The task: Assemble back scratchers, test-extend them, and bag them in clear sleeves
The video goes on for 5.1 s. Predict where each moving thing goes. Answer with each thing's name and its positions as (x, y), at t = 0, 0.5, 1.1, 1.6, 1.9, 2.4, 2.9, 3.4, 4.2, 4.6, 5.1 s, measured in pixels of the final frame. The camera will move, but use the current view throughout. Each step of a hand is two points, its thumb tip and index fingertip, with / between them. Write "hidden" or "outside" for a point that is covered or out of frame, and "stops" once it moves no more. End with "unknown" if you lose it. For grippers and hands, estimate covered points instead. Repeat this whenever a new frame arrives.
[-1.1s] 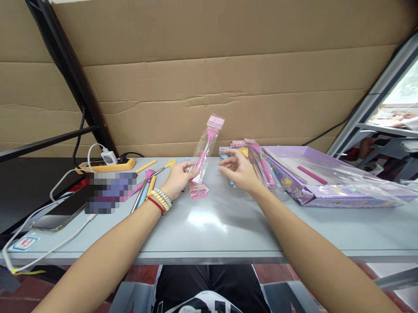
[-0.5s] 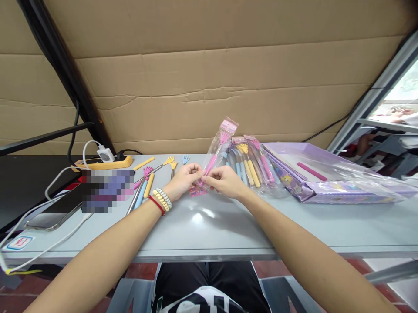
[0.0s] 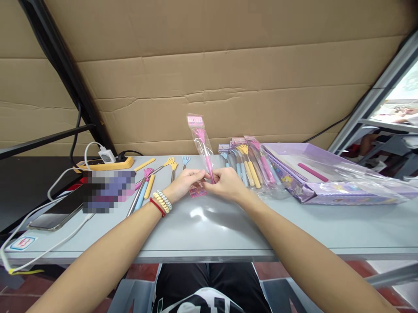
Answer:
pink back scratcher in clear sleeve: (204, 151) (216, 167) (216, 167) (218, 173) stops
metal back scratcher with blue claw: (184, 167) (184, 167) (184, 167) (184, 167) (184, 167) (184, 167) (184, 167) (182, 174) (187, 164) (226, 165) (220, 170)
left hand: (208, 172)/(211, 181) (210, 174)/(207, 175) (209, 180)/(207, 179) (203, 181)/(203, 179) (195, 177)/(196, 176) (189, 174)/(189, 174) (177, 172)/(181, 173) (179, 177)/(181, 179) (190, 175)/(185, 181) (205, 179)/(198, 185) (144, 184)/(141, 186)
right hand: (203, 183)/(219, 185) (217, 177)/(220, 182) (215, 176)/(218, 171) (218, 165)/(222, 170) (234, 153)/(237, 165) (226, 156)/(232, 170) (216, 166)/(226, 177) (211, 181)/(213, 184) (207, 183)/(210, 186) (208, 166)/(207, 174) (205, 171)/(210, 179)

